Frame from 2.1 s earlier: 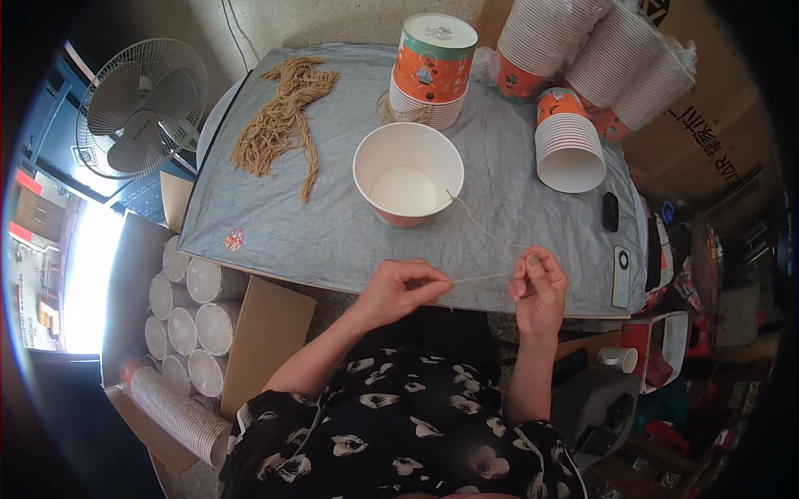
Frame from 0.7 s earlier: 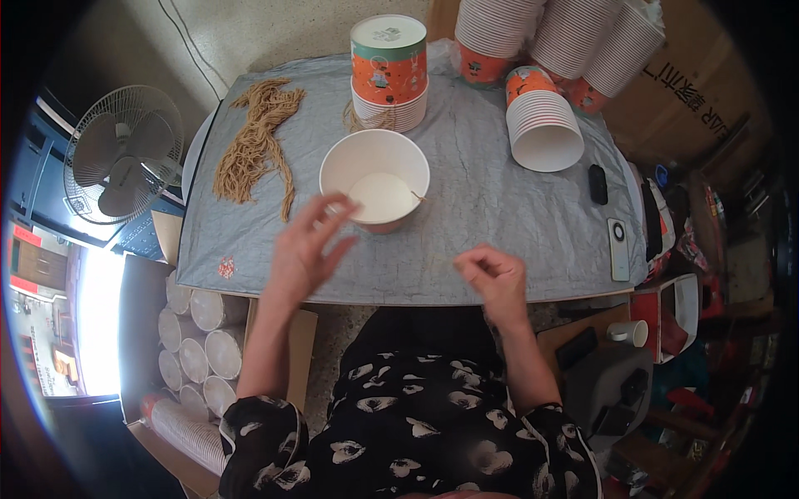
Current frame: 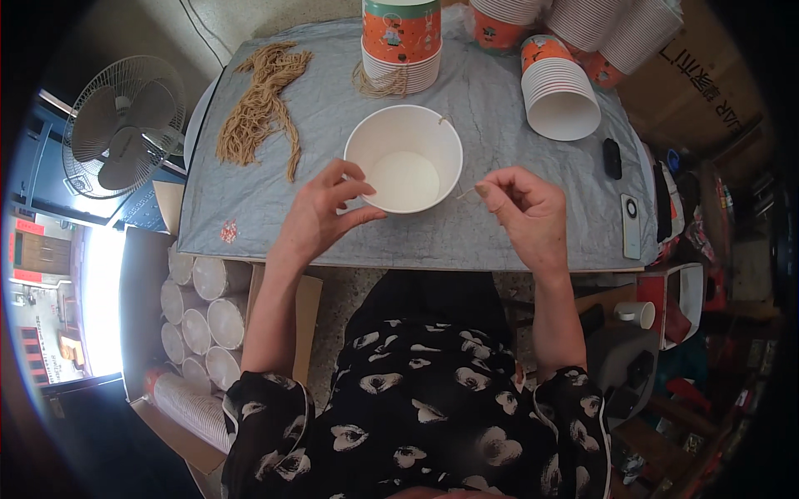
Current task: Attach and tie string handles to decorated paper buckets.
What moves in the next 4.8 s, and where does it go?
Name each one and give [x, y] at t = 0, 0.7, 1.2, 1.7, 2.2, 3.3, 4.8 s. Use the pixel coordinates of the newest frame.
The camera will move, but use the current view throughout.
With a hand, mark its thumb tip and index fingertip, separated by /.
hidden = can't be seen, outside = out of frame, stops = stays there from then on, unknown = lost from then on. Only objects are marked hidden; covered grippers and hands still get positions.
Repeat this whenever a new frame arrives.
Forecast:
orange decorated paper bucket: [403, 160] [405, 203] [409, 205] [411, 205] [409, 205] [405, 189] [373, 146]
jute string: [469, 191] [422, 248] [422, 253] [421, 254] [419, 256] [415, 229] [421, 199]
left hand: [378, 216]/[371, 187] [395, 275]/[402, 262] [402, 275]/[403, 266] [400, 278]/[406, 264] [399, 277]/[408, 259] [399, 259]/[410, 248] [395, 195]/[394, 171]
right hand: [483, 187]/[482, 187] [431, 242]/[436, 245] [430, 245]/[438, 250] [431, 246]/[438, 251] [431, 252]/[440, 256] [432, 231]/[430, 217] [447, 214]/[442, 214]

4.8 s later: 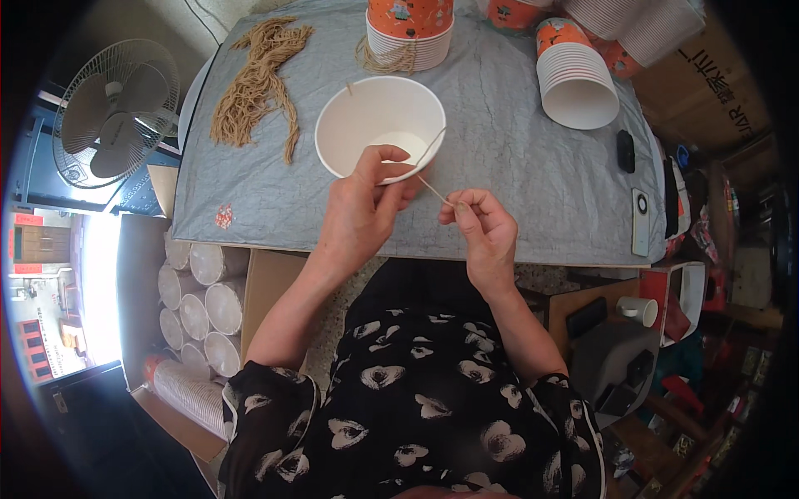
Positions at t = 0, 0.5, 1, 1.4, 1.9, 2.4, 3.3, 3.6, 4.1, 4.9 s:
orange decorated paper bucket: [380, 128] [382, 133] [382, 133] [382, 133] [378, 130] [378, 144] [392, 130] [404, 128] [402, 130] [409, 131]
jute string: [431, 187] [416, 202] [426, 168] [430, 163] [391, 134] [400, 158] [421, 144] [417, 147] [411, 144] [421, 150]
left hand: [403, 182]/[402, 156] [419, 230]/[426, 216] [423, 183]/[417, 154] [423, 171]/[418, 159] [405, 154]/[407, 104] [391, 182]/[382, 106] [407, 161]/[409, 153] [407, 160]/[407, 148] [393, 156]/[393, 146] [397, 163]/[401, 154]
right hand: [458, 204]/[453, 203] [457, 219]/[444, 220] [437, 232]/[436, 227] [423, 228]/[424, 222] [436, 227]/[437, 218] [419, 172]/[419, 171] [421, 127]/[422, 135] [414, 134]/[417, 144] [424, 140]/[419, 138] [418, 170]/[420, 163]

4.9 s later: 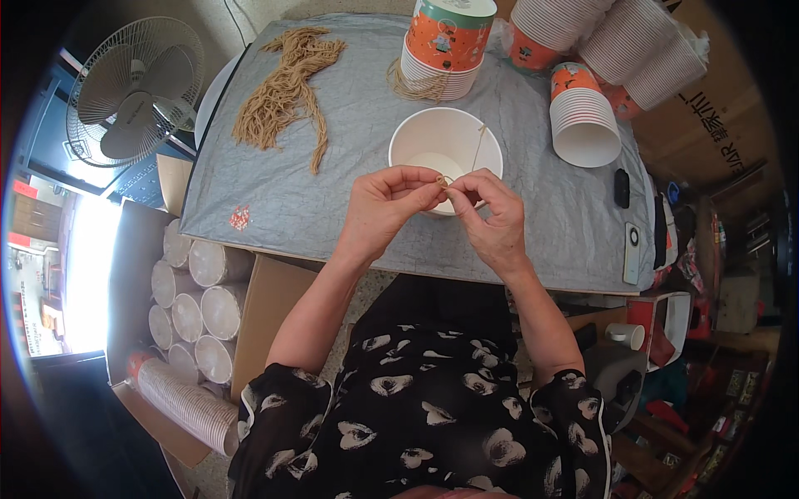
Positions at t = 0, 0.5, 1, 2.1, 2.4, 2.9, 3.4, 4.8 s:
orange decorated paper bucket: [446, 157] [446, 158] [449, 165] [448, 171] [448, 170] [449, 170] [450, 172] [489, 148]
jute string: [457, 176] [455, 177] [456, 192] [452, 193] [451, 192] [449, 190] [453, 186] [418, 143]
left hand: [435, 186]/[437, 177] [439, 189]/[441, 181] [440, 195]/[442, 187] [439, 196]/[438, 190] [439, 195]/[437, 190] [440, 194]/[438, 187] [436, 194]/[441, 171] [427, 152]/[437, 150]
right hand: [451, 194]/[455, 188] [454, 191]/[452, 189] [461, 182]/[455, 184] [462, 189]/[454, 186] [460, 186]/[453, 189] [455, 183]/[453, 188] [463, 175]/[460, 180] [528, 111]/[551, 57]

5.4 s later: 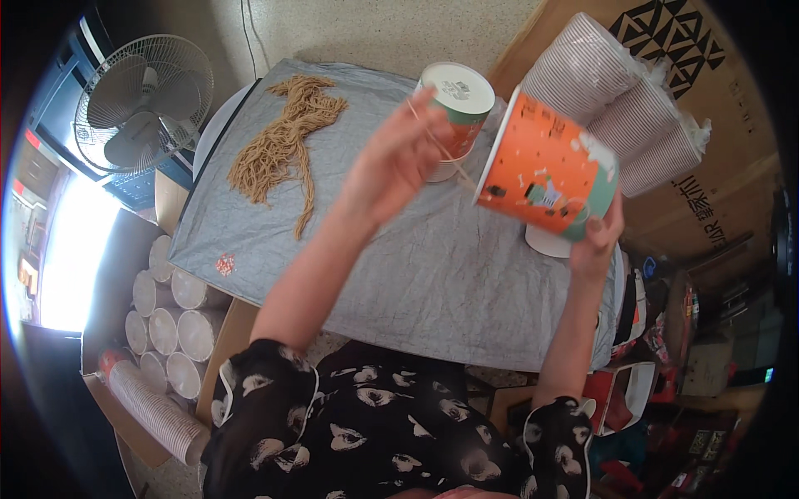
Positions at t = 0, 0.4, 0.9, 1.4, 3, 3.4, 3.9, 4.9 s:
orange decorated paper bucket: [546, 166] [508, 78] [454, 96] [446, 108] [432, 117] [439, 117] [446, 120] [446, 120]
jute string: [447, 152] [429, 87] [396, 123] [396, 143] hidden [406, 162] hidden hidden
left hand: [421, 117]/[433, 96] [401, 60]/[414, 53] [388, 104]/[390, 105] [399, 132]/[398, 132] [393, 83]/[400, 90] [391, 158]/[399, 167] [437, 215]/[436, 212] [532, 249]/[526, 242]
right hand: [594, 214]/[602, 158] [551, 79]/[551, 32] [464, 91]/[458, 39] [445, 104]/[442, 55] [434, 116]/[434, 61] [424, 116]/[427, 61] [494, 160]/[500, 145] [581, 251]/[589, 249]

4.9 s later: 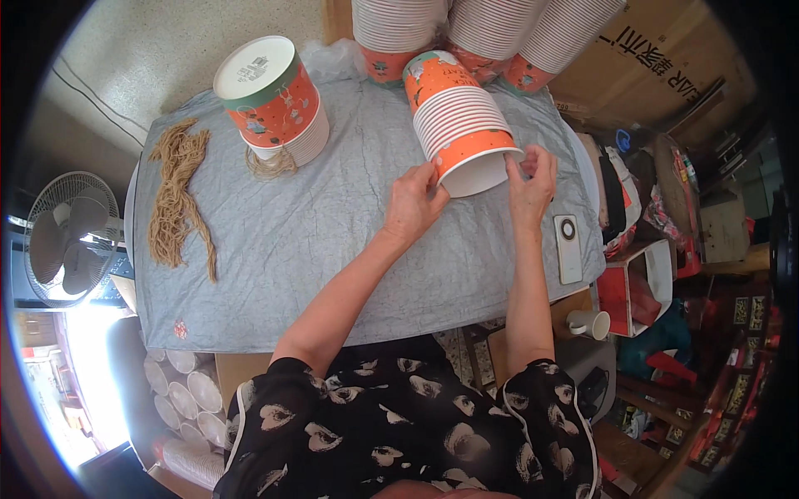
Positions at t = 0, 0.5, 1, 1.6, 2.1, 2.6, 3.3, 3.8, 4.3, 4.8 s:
orange decorated paper bucket: [478, 163] [406, 244] [316, 299] [296, 314] [303, 315] [308, 315] [314, 319] [317, 274] [326, 237] [327, 233]
left hand: [443, 182]/[432, 178] [353, 212]/[364, 201] [309, 258]/[321, 238] [316, 258]/[322, 252] [317, 256]/[324, 252] [319, 260]/[325, 256] [320, 266]/[326, 263] [250, 267]/[263, 262] [172, 327]/[171, 322] [184, 307]/[181, 305]
right hand: [509, 159]/[518, 153] [475, 217]/[478, 202] [356, 308]/[365, 237] [343, 338]/[341, 251] [351, 352]/[340, 288] [354, 346]/[356, 304] [354, 352]/[359, 311] [374, 314]/[395, 276] [373, 275]/[388, 253] [381, 272]/[409, 211]

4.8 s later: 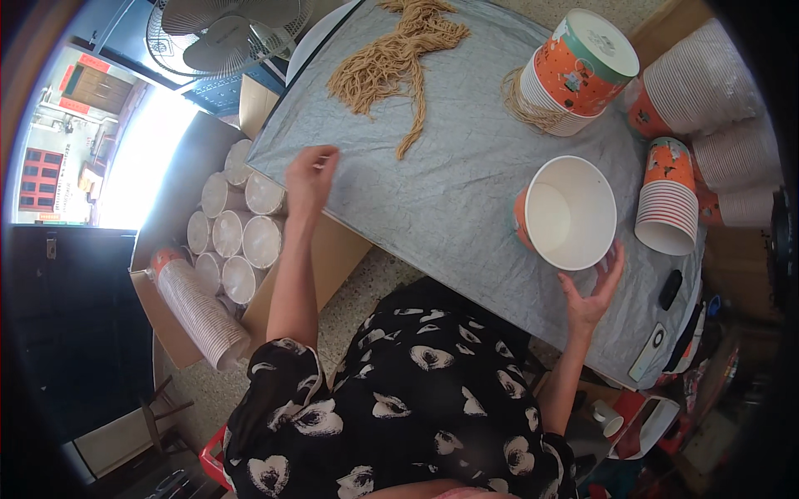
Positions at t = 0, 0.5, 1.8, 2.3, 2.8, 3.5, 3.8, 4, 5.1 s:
orange decorated paper bucket: [567, 213] [567, 213] [567, 213] [567, 213] [567, 213] [548, 233] [545, 236] [547, 236] [543, 208]
jute string: hidden [406, 143] [523, 273] [522, 274] [534, 279] [552, 278] [527, 281] [528, 281] [543, 267]
left hand: [335, 156]/[333, 151] [401, 140]/[396, 140] [518, 269]/[521, 267] [515, 268]/[515, 270] [525, 275]/[526, 276] [500, 279]/[512, 274] [498, 284]/[509, 280] [499, 284]/[509, 279] [513, 264]/[527, 262]
right hand: [562, 270]/[618, 244] [555, 277]/[566, 265] [532, 283]/[532, 283] [526, 286]/[530, 276] [547, 285]/[544, 283] [566, 275]/[565, 275] [542, 281]/[543, 284] [543, 280]/[544, 284] [549, 287]/[554, 275]

